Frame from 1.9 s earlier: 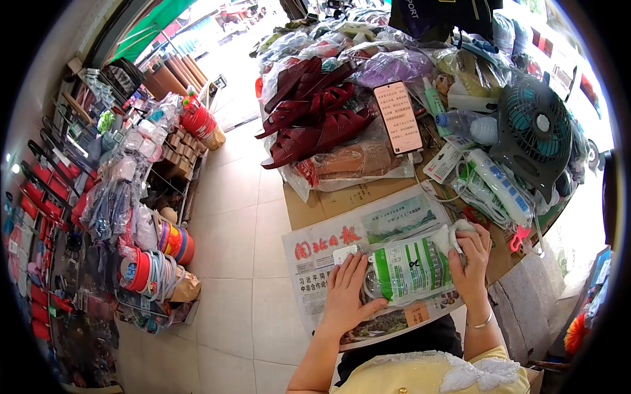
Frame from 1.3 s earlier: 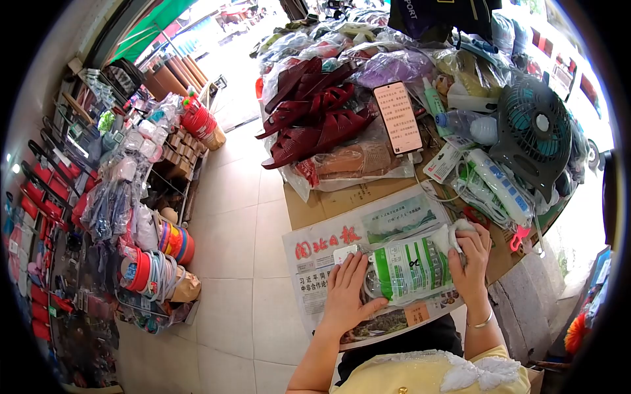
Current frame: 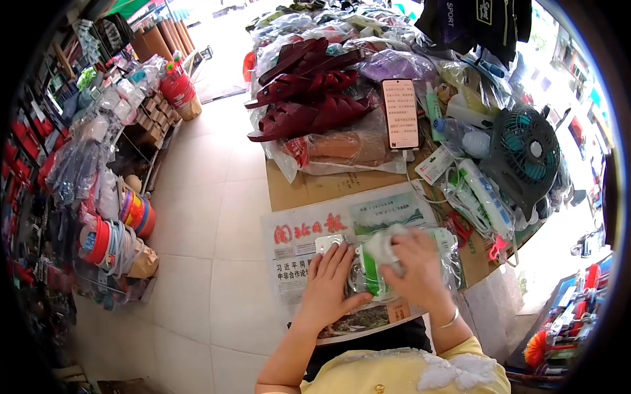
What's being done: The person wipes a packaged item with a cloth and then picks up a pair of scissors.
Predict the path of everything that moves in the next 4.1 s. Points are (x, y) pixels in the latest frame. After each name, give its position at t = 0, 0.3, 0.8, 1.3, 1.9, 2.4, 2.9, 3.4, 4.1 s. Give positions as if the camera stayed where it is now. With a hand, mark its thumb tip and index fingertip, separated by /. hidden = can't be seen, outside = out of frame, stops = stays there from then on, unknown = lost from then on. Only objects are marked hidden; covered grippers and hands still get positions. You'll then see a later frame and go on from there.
white cloth: (385, 245) (420, 229) (433, 226) (401, 230) (367, 238) (363, 232) (440, 226) (424, 238) (431, 254)
green and white plastic package: (386, 272) (394, 265) (397, 266) (393, 269) (421, 262) (418, 262) (401, 268) (396, 270) (396, 272)
right hand: (386, 266)/(393, 249) (411, 241)/(423, 232) (419, 237)/(428, 230) (396, 249)/(406, 239) (368, 256)/(375, 244) (360, 259)/(368, 247) (425, 241)/(433, 235) (420, 258)/(428, 246) (425, 277)/(432, 268)

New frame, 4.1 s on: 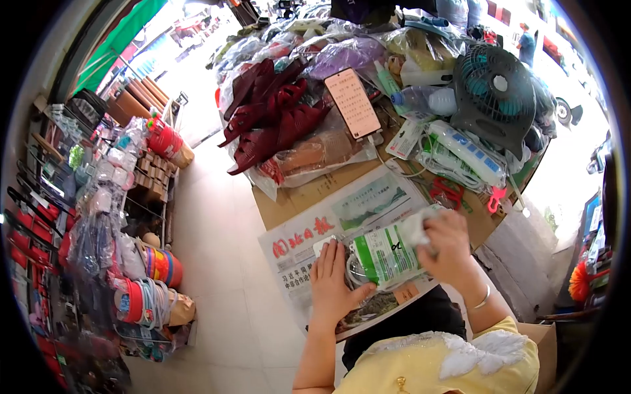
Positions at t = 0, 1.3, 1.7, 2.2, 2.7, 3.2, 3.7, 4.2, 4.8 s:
white cloth: (417, 228) (378, 268) (406, 243) (426, 216) (415, 228) (364, 280) (375, 266) (436, 200) (436, 208)
green and white plastic package: (390, 254) (400, 242) (392, 250) (393, 250) (390, 251) (400, 242) (398, 245) stops
right hand: (419, 252)/(423, 241) (383, 288)/(388, 265) (401, 265)/(408, 246) (420, 236)/(426, 219) (411, 250)/(414, 235) (378, 294)/(380, 281) (385, 281)/(389, 268) (432, 217)/(439, 200) (429, 227)/(436, 209)

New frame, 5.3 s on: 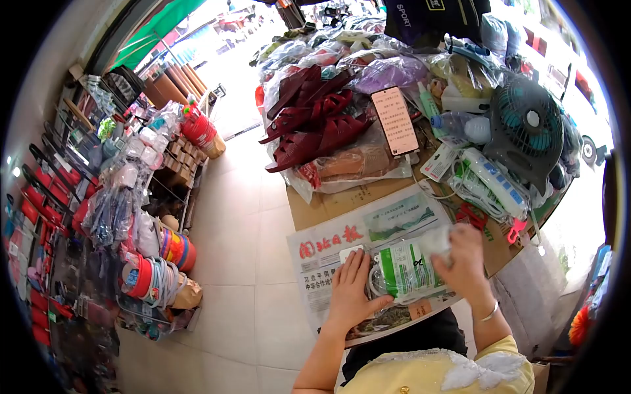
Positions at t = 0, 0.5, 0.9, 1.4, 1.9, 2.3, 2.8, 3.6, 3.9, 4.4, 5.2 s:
white cloth: (438, 242) (384, 259) (411, 235) (449, 221) (421, 229) (394, 246) (453, 233) (414, 270) (425, 269) (380, 292) (430, 264)
green and white plastic package: (413, 267) (440, 257) (407, 271) (417, 268) (413, 269) (421, 268) (414, 270) (420, 261) (418, 264) (426, 264) (415, 270)
right hand: (432, 260)/(439, 243) (390, 279)/(396, 263) (408, 250)/(419, 240) (438, 236)/(448, 227) (421, 246)/(432, 237) (396, 268)/(406, 252) (441, 253)/(450, 236) (415, 291)/(424, 276) (428, 286)/(432, 272) (391, 310)/(399, 294) (433, 283)/(438, 265)

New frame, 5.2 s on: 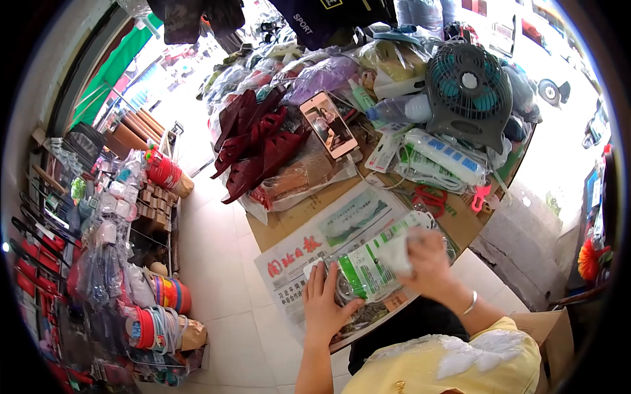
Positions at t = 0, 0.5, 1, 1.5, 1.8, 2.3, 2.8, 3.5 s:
white cloth: (397, 253) (375, 281) (384, 258) (396, 233) (344, 288) (379, 294) stops
green and white plastic package: (380, 264) (377, 258) (369, 265) (371, 262) (371, 246) (367, 256) stops
red-handled scissors: (429, 199) (429, 199) (429, 199) (429, 199) (429, 199) (446, 214) (464, 227) (477, 217)
left hand: (362, 300)/(333, 265) (367, 321)/(333, 293) (383, 310)/(351, 279) (380, 311)/(348, 279) (368, 308)/(336, 279) (362, 307)/(333, 277) stops
right hand: (400, 272)/(399, 255) (391, 291)/(390, 273) (391, 279)/(390, 254) (398, 260)/(403, 233) (361, 311)/(357, 272) (449, 240)/(450, 221) (462, 251)/(468, 235) (476, 239)/(480, 223)

